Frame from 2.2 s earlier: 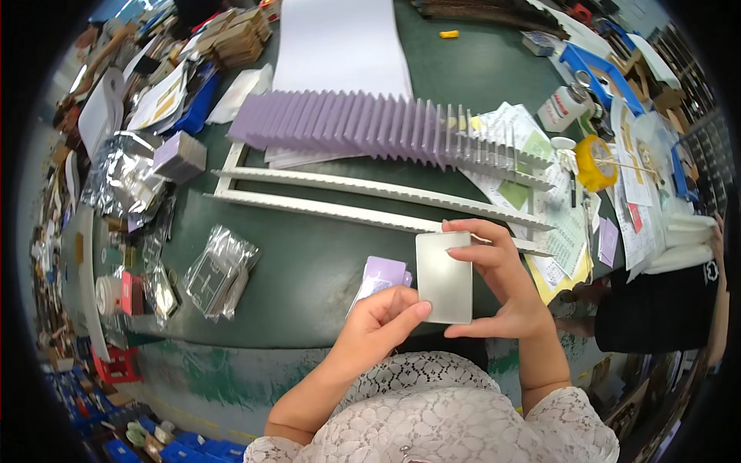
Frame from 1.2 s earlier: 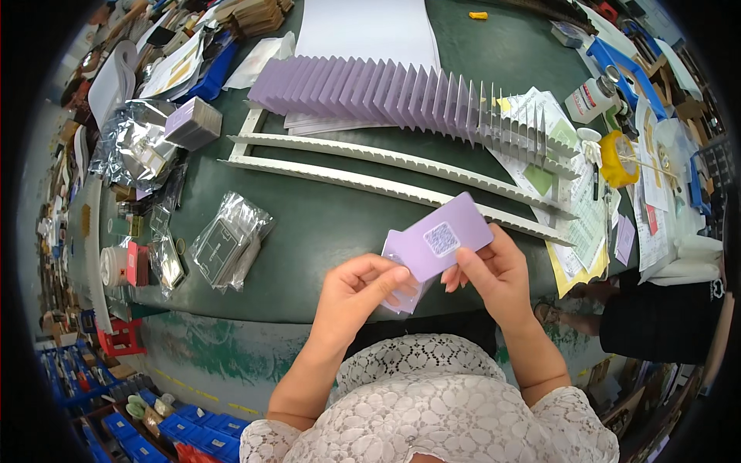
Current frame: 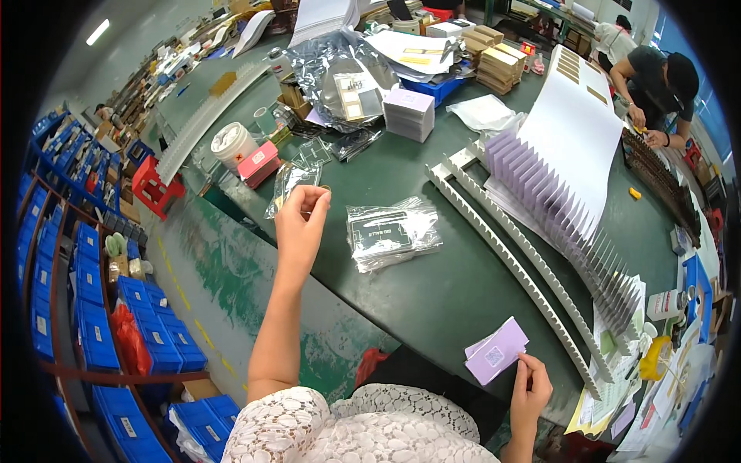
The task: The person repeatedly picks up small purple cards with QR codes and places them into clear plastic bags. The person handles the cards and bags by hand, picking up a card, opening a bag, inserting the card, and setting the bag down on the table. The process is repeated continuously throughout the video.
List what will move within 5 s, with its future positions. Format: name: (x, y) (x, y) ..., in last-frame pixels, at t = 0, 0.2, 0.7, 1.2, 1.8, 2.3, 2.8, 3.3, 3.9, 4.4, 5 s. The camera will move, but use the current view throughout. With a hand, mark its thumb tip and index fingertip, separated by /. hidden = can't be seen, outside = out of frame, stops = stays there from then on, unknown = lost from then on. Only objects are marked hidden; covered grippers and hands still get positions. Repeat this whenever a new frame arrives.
bundle of black cards in clear bags: (393, 233) (393, 233) (393, 233) (405, 232) (405, 216) (398, 208) (398, 209) (399, 210) (404, 214) (410, 220) (410, 220)
left hand: (326, 195)/(325, 196) (368, 200)/(369, 202) (468, 327)/(475, 326) (398, 255)/(389, 204) (393, 240)/(381, 208) (395, 233)/(379, 202) (392, 230)/(383, 204) (393, 234)/(381, 207) (396, 237)/(386, 206) (391, 264)/(398, 202) (387, 257)/(400, 201)
right hand: (522, 364)/(521, 358) (520, 366)/(522, 360) (518, 367)/(521, 361) (524, 361)/(525, 357) (504, 333)/(501, 325) (419, 260)/(415, 254) (411, 258)/(410, 254) (411, 262)/(411, 260) (413, 273)/(413, 269) (418, 261)/(418, 260) (419, 263)/(421, 257)

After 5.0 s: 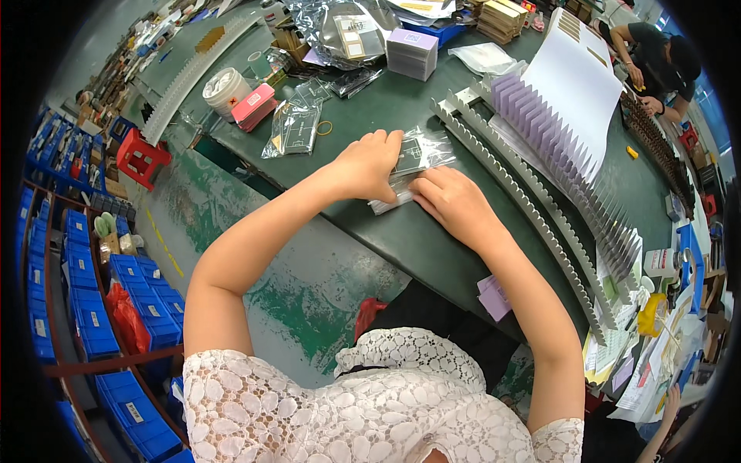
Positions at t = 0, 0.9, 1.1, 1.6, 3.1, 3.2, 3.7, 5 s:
stack of clear plastic bags: (399, 192) (449, 224) (458, 226) (474, 231) stops
left hand: (388, 193)/(399, 137) (386, 199)/(399, 140) (402, 181)/(409, 122) (462, 242)/(471, 221) (480, 226)/(480, 234) (483, 228)/(481, 237) (482, 228)/(486, 235) (479, 225)/(482, 231)
right hand: (422, 197)/(423, 191) (485, 242)/(481, 236) (501, 252)/(500, 237) (519, 295)/(523, 284) (529, 266)/(516, 249) (531, 268)/(512, 255) (528, 269)/(508, 263) (530, 267)/(513, 268)

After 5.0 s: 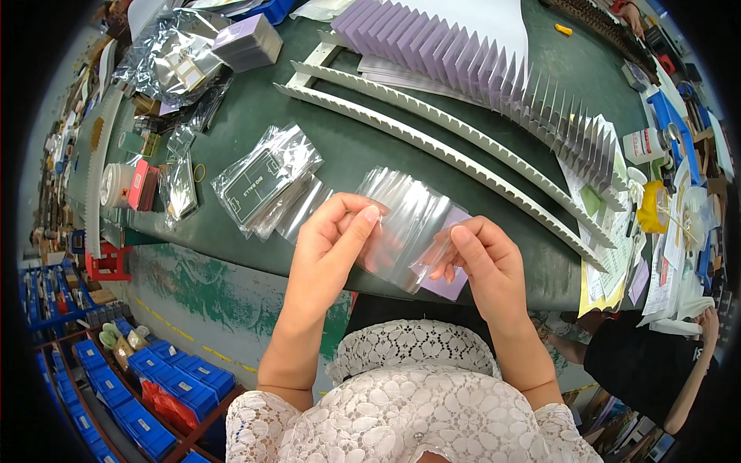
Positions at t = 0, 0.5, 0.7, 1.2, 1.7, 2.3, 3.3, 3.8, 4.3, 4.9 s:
small bunch of clear plastic bags: (411, 240) (427, 231) (432, 230) (425, 219) (435, 232) (436, 208) (447, 194) (489, 186) (487, 193) (439, 222)
clear plastic bag: hidden (370, 219) (368, 221) (339, 202) (222, 133) (222, 126) stops
left hand: (372, 211)/(382, 213) (369, 214)/(371, 208) (370, 215)/(367, 208) (347, 208)/(342, 192) (200, 134)/(200, 139) (299, 136)/(327, 146) (362, 168)/(382, 164) (356, 173)/(368, 160) (343, 175)/(352, 153) (377, 204)/(370, 157)
right hand: (462, 234)/(441, 241) (458, 235)/(457, 238) (463, 233)/(465, 237) (457, 220)/(460, 227) (461, 227)/(466, 230) (460, 216)/(480, 160) (468, 205)/(465, 197) (509, 191)/(508, 168) (507, 201)/(503, 179) (457, 224)/(451, 205)

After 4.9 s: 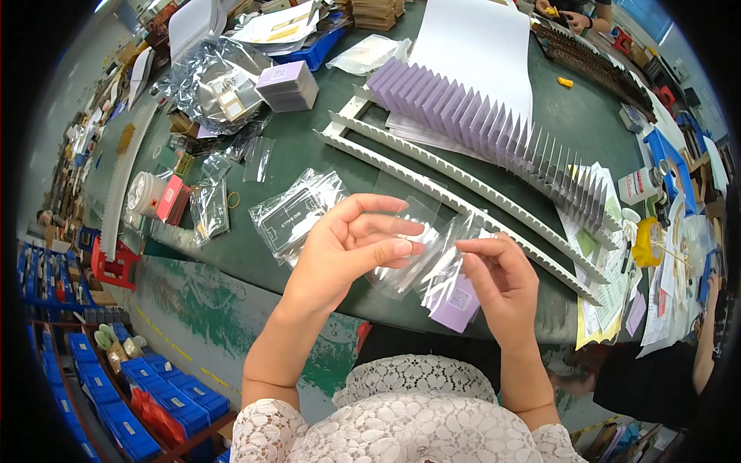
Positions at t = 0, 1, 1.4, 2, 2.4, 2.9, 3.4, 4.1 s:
purple QR card with silver back: hidden hidden hidden (605, 214) (541, 277) (495, 260) (543, 246) (542, 258)
small bunch of clear plastic bags: (452, 260) (458, 278) (453, 268) (466, 278) (485, 271) (454, 263) (449, 269) (467, 288)
left hand: (404, 243)/(398, 204) (381, 258)/(389, 187) (456, 292)/(456, 269) (482, 285)/(481, 284) (509, 281)/(509, 278) (474, 271)/(471, 272) (477, 286)/(470, 284) (487, 313)/(480, 302)
right hand: (466, 262)/(462, 246) (470, 283)/(470, 276) (473, 286)/(473, 261) (593, 239)/(610, 178) (522, 323)/(564, 262) (512, 292)/(524, 257) (548, 270)/(551, 261) (558, 279)/(556, 274)

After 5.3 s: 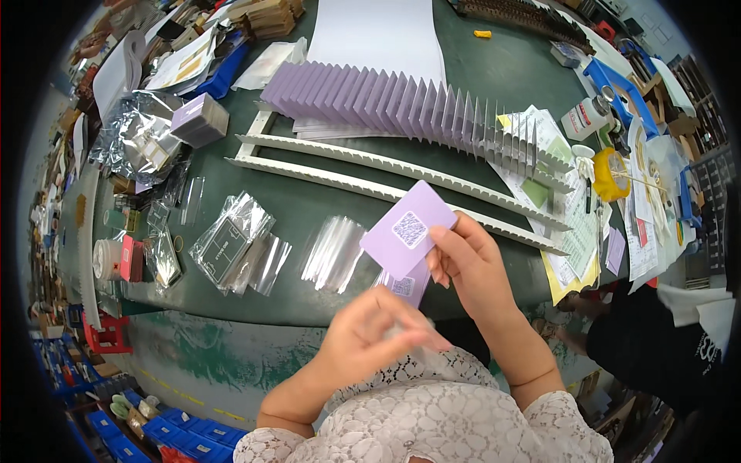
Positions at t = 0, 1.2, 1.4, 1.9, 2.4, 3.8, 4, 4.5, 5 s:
purple QR card with silver back: (409, 229) (401, 288) (404, 279) (405, 281) (405, 281) (405, 281) (405, 281) (405, 281) hidden
purple QR card with silver back: hidden hidden hidden (547, 148) (439, 246) (455, 209) (435, 216) (433, 218) (391, 284)
small bunch of clear plastic bags: (411, 339) (374, 277) (339, 263) (373, 293) (390, 305) (392, 276) (390, 276) (383, 276) (367, 264)
left hand: (424, 342)/(426, 326) (395, 280)/(389, 277) (351, 246)/(351, 251) (391, 272)/(386, 275) (413, 278)/(416, 276) (391, 272)/(376, 252) (395, 275)/(383, 254) (393, 266)/(383, 251) (396, 273)/(387, 265)
right hand: (437, 230)/(429, 237) (428, 287)/(411, 260) (432, 282)/(424, 247) (537, 178)/(549, 116) (453, 284)/(463, 216) (481, 231)/(474, 219) (462, 237)/(455, 227) (464, 238)/(456, 222) (427, 284)/(408, 249)

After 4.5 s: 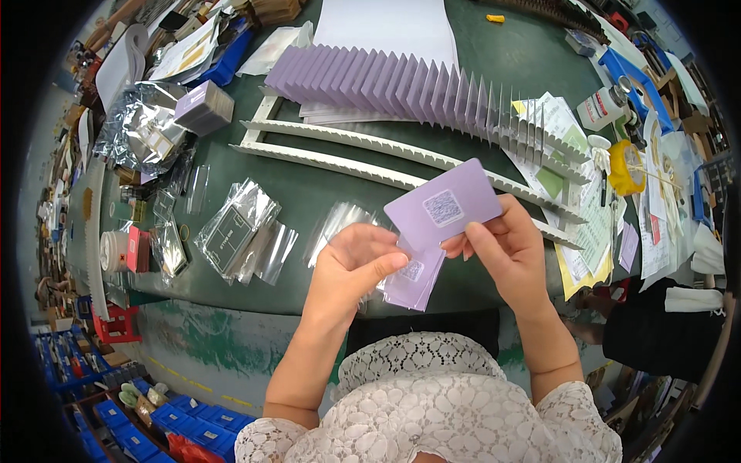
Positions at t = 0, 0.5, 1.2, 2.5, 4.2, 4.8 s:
purple QR card with silver back: (443, 207) (399, 275) (416, 275) stops
purple QR card with silver back: hidden hidden (563, 145) (460, 209) (449, 225) (451, 233)
small bunch of clear plastic bags: (391, 266) (374, 253) (391, 269) (400, 274) stops
left hand: (401, 256)/(391, 240) (404, 263)/(395, 255) (384, 244)/(388, 246) (407, 270)/(400, 274) (412, 274)/(404, 273) (413, 277)/(407, 275)
right hand: (476, 229)/(467, 212) (436, 275)/(418, 238) (548, 179)/(567, 106) (486, 228)/(475, 221) (480, 245)/(472, 233) (480, 253)/(471, 235)

